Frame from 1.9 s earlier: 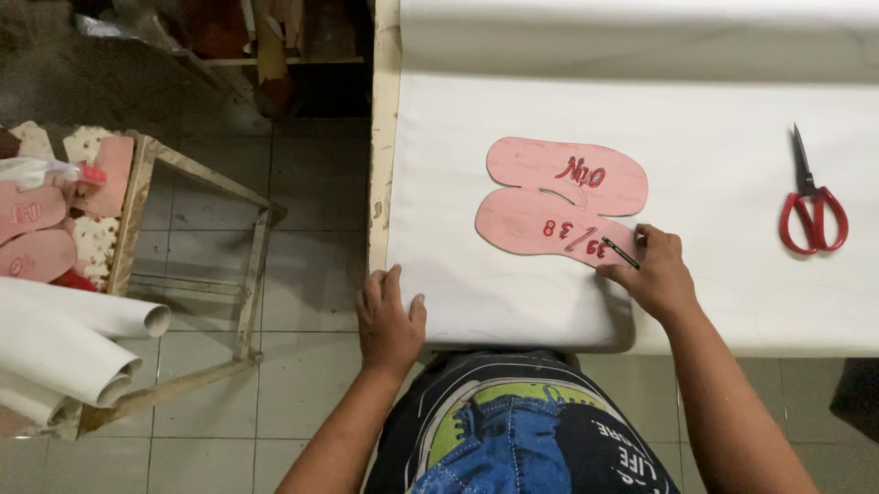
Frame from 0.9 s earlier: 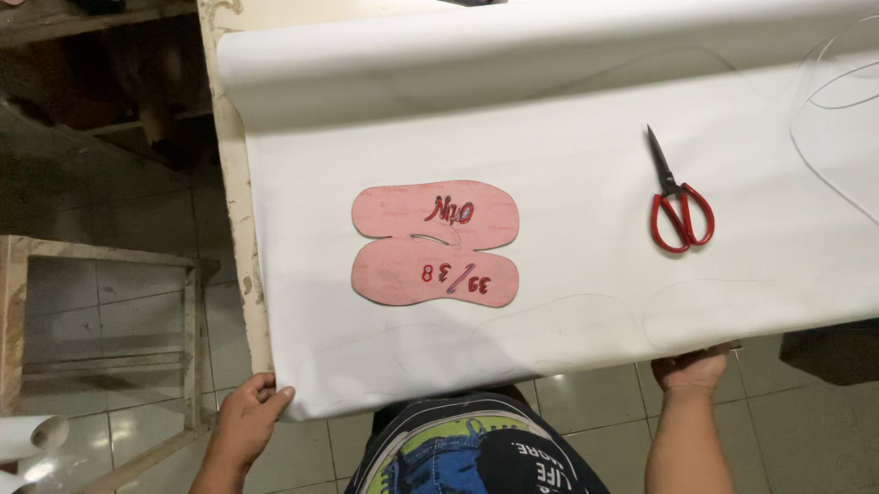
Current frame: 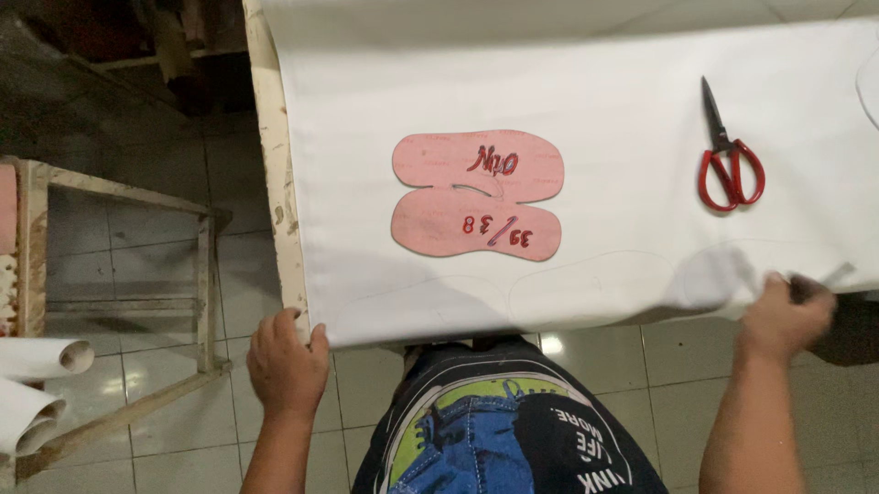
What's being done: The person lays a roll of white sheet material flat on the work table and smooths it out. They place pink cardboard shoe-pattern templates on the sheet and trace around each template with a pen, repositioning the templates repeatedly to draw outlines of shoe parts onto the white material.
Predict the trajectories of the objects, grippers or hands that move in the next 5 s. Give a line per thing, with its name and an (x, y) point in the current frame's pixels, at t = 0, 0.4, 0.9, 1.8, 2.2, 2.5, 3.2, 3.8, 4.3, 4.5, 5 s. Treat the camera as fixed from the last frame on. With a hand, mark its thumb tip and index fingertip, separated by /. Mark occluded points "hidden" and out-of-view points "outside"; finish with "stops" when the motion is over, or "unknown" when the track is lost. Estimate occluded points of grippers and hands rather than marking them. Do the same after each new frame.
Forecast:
pink double-sole cardboard template: (478, 195) (478, 193) (469, 199) (415, 212) (417, 215) (417, 218) (415, 221) (414, 220) (422, 218) (418, 220) (418, 226)
roll of white sheet material: (577, 158) (530, 187) stops
black pen: (828, 280) (554, 221) (533, 214) (534, 227) (531, 229) (530, 228) (524, 231) (493, 218) (338, 239) (343, 230) (330, 196)
left hand: (320, 332)/(295, 317) (371, 295)/(356, 261) (370, 281)/(346, 243) (354, 279)/(338, 241) (355, 280)/(342, 244) (354, 285)/(344, 249) (351, 287)/(341, 254) (446, 313)/(438, 263) (455, 311)/(438, 281) (450, 316)/(439, 280) (449, 327)/(442, 267)
right hand: (767, 269)/(804, 265) (525, 260)/(564, 213) (517, 269)/(550, 220) (503, 243)/(511, 232) (504, 243)/(519, 233) (507, 247)/(516, 238) (504, 251)/(518, 243) (486, 233)/(500, 228) (323, 261)/(335, 255) (331, 243)/(343, 239) (311, 207)/(324, 202)

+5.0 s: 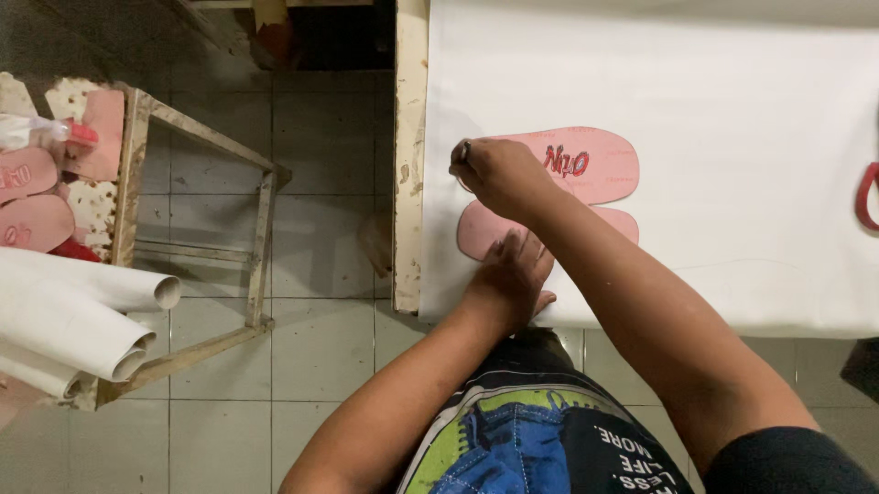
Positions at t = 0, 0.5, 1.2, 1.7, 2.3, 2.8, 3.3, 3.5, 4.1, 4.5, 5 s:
roll of white sheet material: (652, 165) (652, 165) (652, 165) (652, 165) (652, 165) (652, 165) (652, 165) (652, 165) (652, 165) (711, 144) (687, 169)
black pen: (463, 152) (671, 134) (674, 247) (526, 261) (605, 219) (565, 195) (558, 197) (566, 202) (746, 99) outside outside
left hand: (549, 305)/(551, 242) (552, 304)/(558, 241) (552, 276)/(554, 243) (538, 181)/(538, 216) (526, 249)/(537, 238) (532, 264)/(540, 236) (530, 265)/(539, 236) (531, 261)/(537, 238) (492, 192)/(508, 170) outside (435, 25)/outside
right hand: (443, 162)/(453, 159) (648, 130)/(651, 129) (656, 242)/(664, 237) (515, 271)/(516, 259) (582, 213)/(585, 212) (552, 197)/(552, 195) (550, 199)/(554, 191) (553, 199)/(557, 197) (748, 116)/(751, 96) outside (788, 45)/outside

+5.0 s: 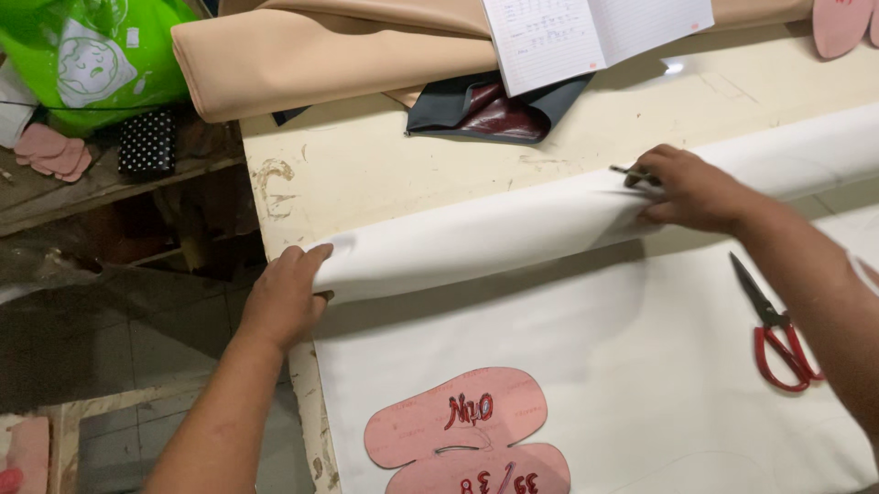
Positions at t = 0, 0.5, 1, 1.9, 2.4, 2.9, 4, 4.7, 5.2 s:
pink double-sole cardboard template: (466, 442) (466, 442) (466, 442) (485, 292) (436, 305) (437, 305) (437, 305) (437, 306) (431, 312)
roll of white sheet material: (604, 336) (596, 315) (580, 287) stops
black pen: (632, 173) (705, 109) (633, 217) (585, 306) (553, 296) (550, 297) (516, 292) (372, 371) (396, 308)
left hand: (317, 299)/(327, 251) (296, 260)/(305, 241) (406, 304)/(398, 262) (384, 374)/(362, 337) (384, 384)/(363, 347) (381, 383)/(362, 346) (433, 373)/(439, 357) (471, 374)/(468, 345) (457, 373)/(447, 335)
right hand: (643, 219)/(630, 178) (719, 142)/(720, 125) (617, 226)/(634, 210) (556, 332)/(562, 333) (527, 322)/(540, 303) (525, 324)/(541, 311) (519, 324)/(531, 302) (380, 390)/(390, 375) (387, 320)/(390, 315)

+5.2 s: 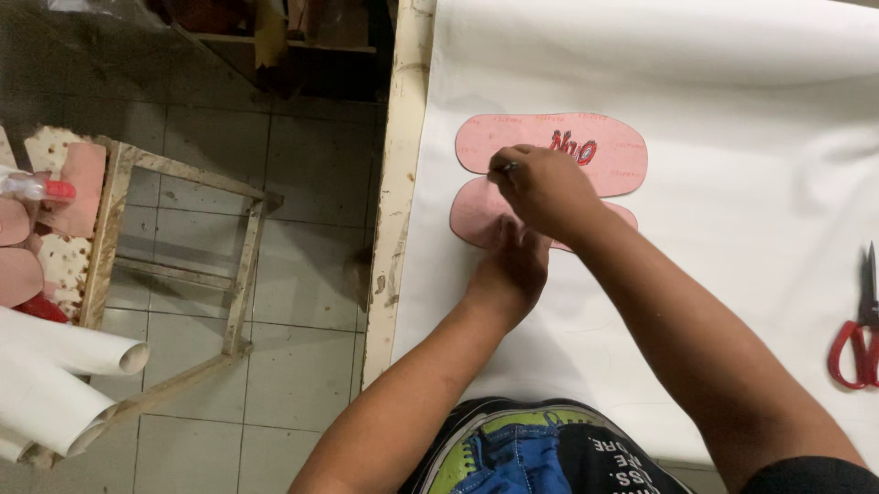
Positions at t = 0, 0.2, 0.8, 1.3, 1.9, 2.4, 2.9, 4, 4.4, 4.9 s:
pink double-sole cardboard template: (548, 182) (547, 183) (544, 186) (543, 183) (544, 183) (546, 181) (544, 185) (545, 207) (726, 323) (723, 316)
black pen: (507, 167) (486, 155) (613, 101) (621, 199) (599, 261) (500, 260) (568, 175) (626, 249) (780, 397) (772, 389)
left hand: (535, 255)/(540, 217) (530, 246)/(534, 216) (529, 233)/(538, 182) (513, 231)/(537, 179) (501, 226)/(542, 185) (498, 218)/(518, 173) (502, 217)/(501, 200) (494, 208)/(493, 189) (494, 196)/(491, 173) (606, 380)/(582, 314)
right hand: (494, 175)/(496, 173) (481, 164)/(488, 162) (588, 103)/(591, 99) (607, 201)/(611, 196) (583, 263)/(584, 255) (476, 258)/(476, 244) (556, 172)/(552, 169) (595, 265)/(603, 271) (760, 391)/(789, 383) (750, 386)/(785, 380)

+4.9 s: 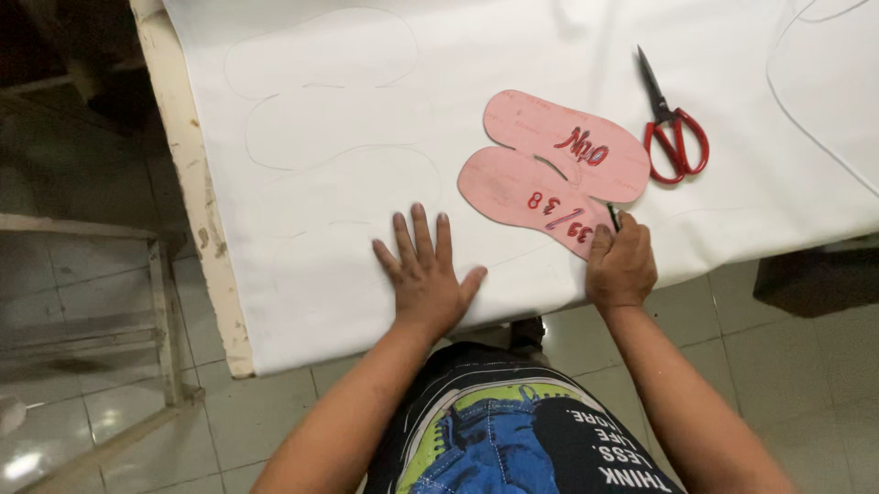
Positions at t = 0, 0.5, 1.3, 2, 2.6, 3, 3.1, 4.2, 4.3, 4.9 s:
pink double-sole cardboard template: (556, 170) (565, 158) (530, 178) (530, 178) (530, 178) (529, 178) (528, 178) (537, 179) (542, 181) (553, 182)
black pen: (615, 218) (677, 173) (635, 168) (629, 173) (625, 179) (624, 181) (622, 181) (455, 220) (470, 190) (480, 114)
left hand: (476, 266)/(432, 213) (460, 262)/(429, 228) (474, 261)/(453, 224) (470, 256)/(447, 221) (470, 256)/(450, 231) (471, 257)/(450, 229) (468, 258)/(450, 229) (559, 266)/(559, 241) (567, 265)/(551, 225) (560, 262)/(554, 218)
right hand: (598, 223)/(623, 205) (647, 202)/(644, 177) (612, 195)/(620, 186) (611, 199)/(621, 194) (611, 198)/(620, 195) (611, 199)/(620, 198) (609, 199)/(621, 198) (456, 233)/(461, 227) (468, 207)/(473, 202) (474, 128)/(476, 127)

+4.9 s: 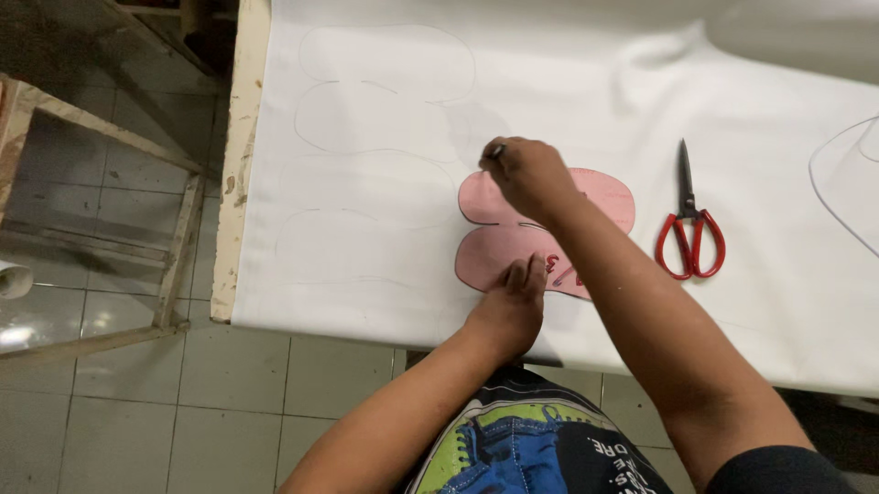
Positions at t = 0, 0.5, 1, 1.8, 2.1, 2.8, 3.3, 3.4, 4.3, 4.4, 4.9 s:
pink double-sole cardboard template: (545, 231) (528, 227) (527, 223) (538, 226) (535, 226) (529, 224) (527, 227) (530, 230) (556, 168) (568, 130) (549, 115)
black pen: (494, 152) (639, 227) (636, 277) (505, 292) (569, 224) (565, 222) (593, 213) (656, 223) (657, 206) (668, 165) (648, 155)
red-handled scissors: (688, 214) (688, 214) (688, 214) (688, 214) (688, 214) (688, 214) (688, 214) (672, 206) (746, 254) stops
left hand: (529, 304)/(537, 263) (513, 304)/(513, 274) (525, 294)/(522, 265) (523, 241)/(531, 241) (521, 275)/(526, 261) (512, 276)/(520, 257) (512, 287)/(519, 259) (514, 293)/(521, 259) (506, 237)/(495, 196) (487, 197)/(472, 157) (474, 170)/(461, 147)
right hand: (485, 162)/(489, 162) (622, 225)/(629, 221) (620, 274)/(626, 266) (493, 293)/(492, 283) (559, 222)/(555, 217) (553, 223)/(555, 225) (587, 215)/(586, 210) (649, 232)/(657, 217) (623, 212)/(621, 220) (635, 174)/(645, 166) (617, 167)/(627, 149)

